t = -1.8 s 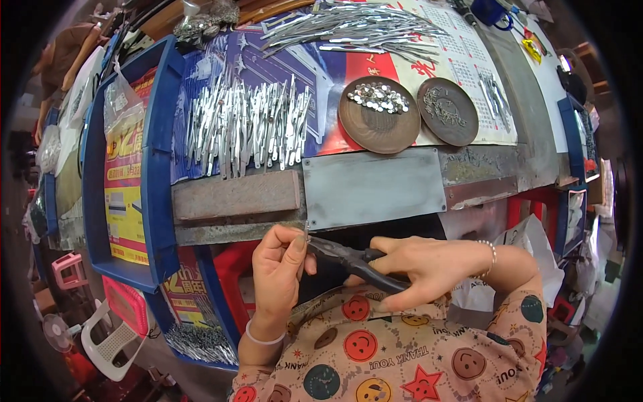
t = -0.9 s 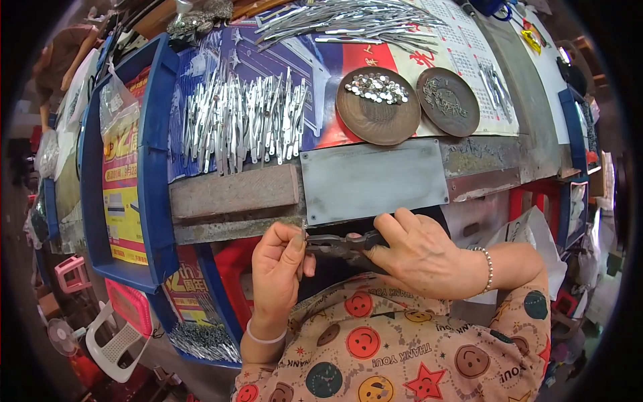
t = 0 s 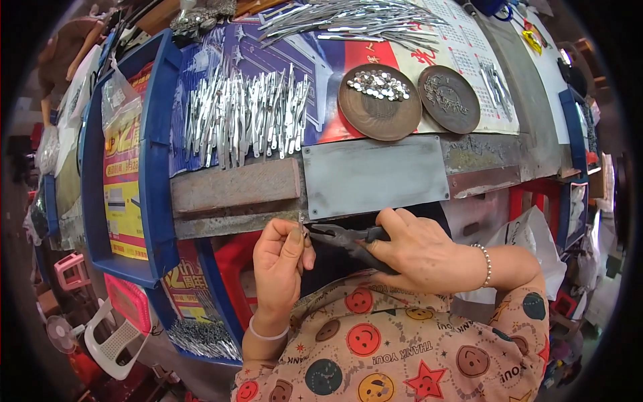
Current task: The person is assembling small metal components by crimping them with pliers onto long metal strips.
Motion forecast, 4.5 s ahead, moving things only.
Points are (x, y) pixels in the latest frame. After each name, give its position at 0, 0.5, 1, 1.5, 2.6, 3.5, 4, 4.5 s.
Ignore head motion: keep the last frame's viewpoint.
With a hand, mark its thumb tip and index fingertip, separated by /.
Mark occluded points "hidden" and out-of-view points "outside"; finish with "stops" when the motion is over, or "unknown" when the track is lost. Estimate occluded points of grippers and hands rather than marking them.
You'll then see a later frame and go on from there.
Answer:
black pliers: (357, 243) (358, 241) (350, 263) (365, 216) (370, 263) (295, 266) (297, 279) (345, 260)
thin metal strip: (301, 235) (304, 238) (296, 237) (335, 282) hidden hidden hidden hidden
left hand: (295, 231)/(300, 233) (299, 233)/(301, 237) (289, 236)/(294, 238) (318, 285)/(341, 281) (211, 295)/(207, 295) (222, 303)/(220, 302) (219, 312)/(218, 308) (269, 285)/(270, 278)
right hand: (381, 276)/(375, 249) (390, 266)/(390, 254) (374, 306)/(355, 284) (357, 279)/(353, 262) (366, 308)/(365, 292) (303, 308)/(310, 287) (304, 306)/(294, 294) (342, 291)/(326, 278)

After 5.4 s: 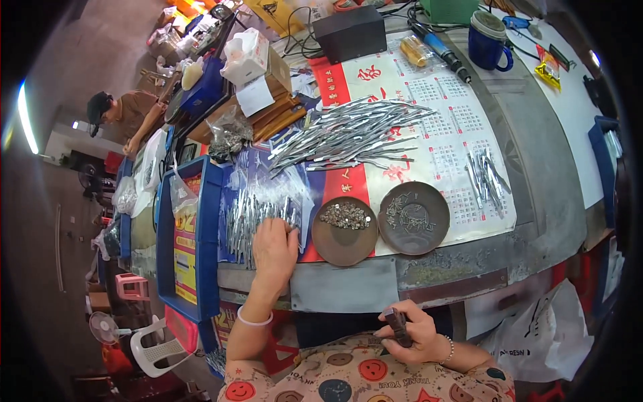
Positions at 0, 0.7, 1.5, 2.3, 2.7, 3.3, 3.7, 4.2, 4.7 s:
black pliers: (398, 326) (342, 321) (298, 314) (346, 333) (351, 332) (344, 341) (352, 329) (352, 333) (347, 343)
thin metal strip: hidden (268, 286) (276, 291) (301, 316) (307, 326) (314, 318) (313, 316) (316, 319) (301, 323)
left hand: (294, 233)/(287, 231) (270, 287)/(269, 283) (274, 293)/(275, 284) (295, 311)/(301, 315) (302, 320)/(307, 322) (310, 315)/(313, 318) (308, 313)/(312, 317) (312, 316)/(315, 319) (296, 323)/(299, 323)
right hand: (385, 343)/(381, 335) (332, 342)/(336, 330) (297, 329)/(295, 319) (355, 361)/(353, 337) (366, 365)/(359, 340) (347, 383)/(348, 363) (363, 360)/(359, 335) (366, 358)/(366, 343) (355, 379)/(344, 357)

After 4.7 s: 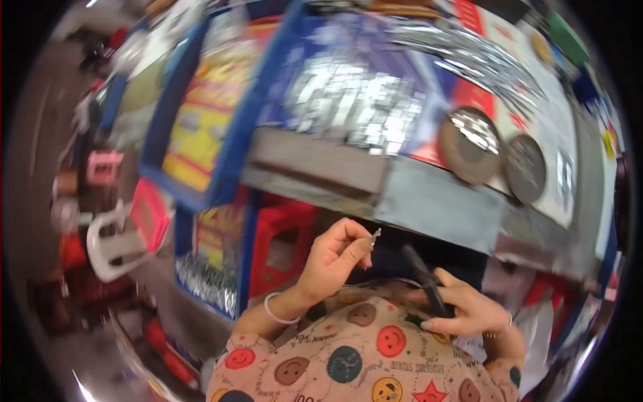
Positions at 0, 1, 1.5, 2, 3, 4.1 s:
black pliers: (427, 281) (380, 267) (369, 273) (418, 279) (432, 267) (435, 217)
thin metal strip: hidden hidden hidden hidden (369, 160) (369, 181)
left hand: (368, 241)/(368, 241) (243, 256)/(239, 255) (280, 244)/(280, 237) (418, 107)/(407, 95) (370, 163)/(369, 152) (363, 187)/(366, 180)
right hand: (429, 330)/(414, 300) (393, 299)/(392, 283) (380, 305)/(382, 285) (418, 310)/(423, 294) (421, 297)/(432, 284) (425, 261)/(435, 237)

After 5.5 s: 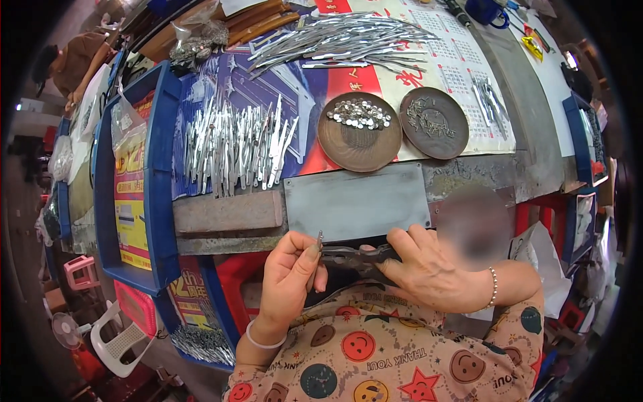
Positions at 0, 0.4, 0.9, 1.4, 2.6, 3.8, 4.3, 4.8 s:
black pliers: (368, 260) (367, 268) (366, 262) (363, 269) (321, 296) (373, 279) (378, 267) (366, 272)
thin metal strip: hidden hidden hidden hidden hidden (277, 107) (265, 140) (232, 191)
left hand: (313, 246)/(317, 251) (313, 242)/(316, 248) (311, 246)/(314, 250) (312, 249)/(313, 255) (223, 308)/(222, 309) (290, 133)/(285, 133) (258, 123)/(257, 124) (223, 178)/(223, 173)
right hand: (394, 290)/(385, 265) (391, 320)/(371, 288) (387, 294)/(376, 265) (386, 298)/(382, 276) (339, 324)/(333, 309) (383, 308)/(384, 293) (390, 297)/(393, 283) (376, 303)/(371, 290)

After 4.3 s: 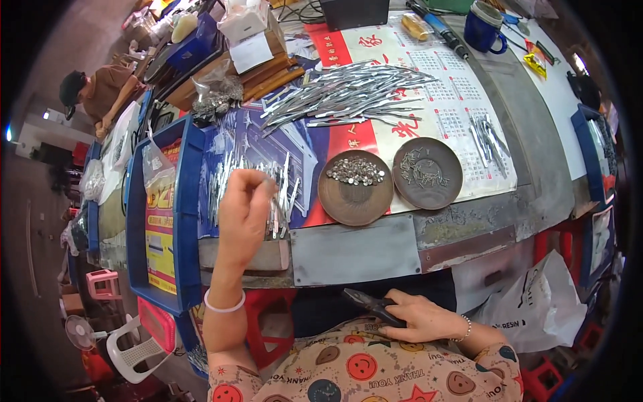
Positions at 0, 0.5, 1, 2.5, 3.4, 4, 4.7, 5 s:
black pliers: (376, 307) (363, 311) (355, 306) (352, 302) (354, 295) (348, 306) stops
thin metal strip: (271, 199) (245, 240) (277, 248) (291, 284) (308, 283) stops
left hand: (265, 185)/(265, 185) (237, 229)/(238, 225) (275, 254)/(278, 240) (281, 279)/(290, 282) (303, 278)/(308, 282) stops
right hand: (385, 334)/(390, 321) (369, 338)/(366, 327) (350, 331)/(351, 315) (366, 331)/(368, 308) (373, 327)/(367, 302) (372, 339)/(365, 319) (372, 326)/(368, 307) (370, 329)/(371, 313)

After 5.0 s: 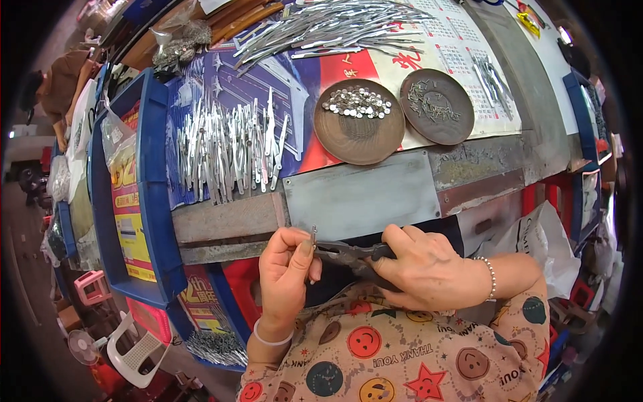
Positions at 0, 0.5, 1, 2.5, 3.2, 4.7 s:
black pliers: (360, 259) (369, 277) (352, 286) (391, 245) (380, 256) (318, 234)
thin metal strip: (313, 243) (303, 255) hidden hidden hidden hidden
thin metal strip: hidden hidden hidden hidden (240, 178) (262, 231)
left hand: (307, 241)/(309, 246) (293, 258)/(296, 259) (216, 310)/(216, 312) (277, 102)/(262, 99) (228, 146)/(228, 150) (258, 232)/(259, 221)
right hand: (389, 288)/(389, 268) (396, 317)/(374, 305) (371, 313)/(374, 296) (402, 278)/(398, 270) (391, 288)/(388, 278) (330, 269)/(337, 249)

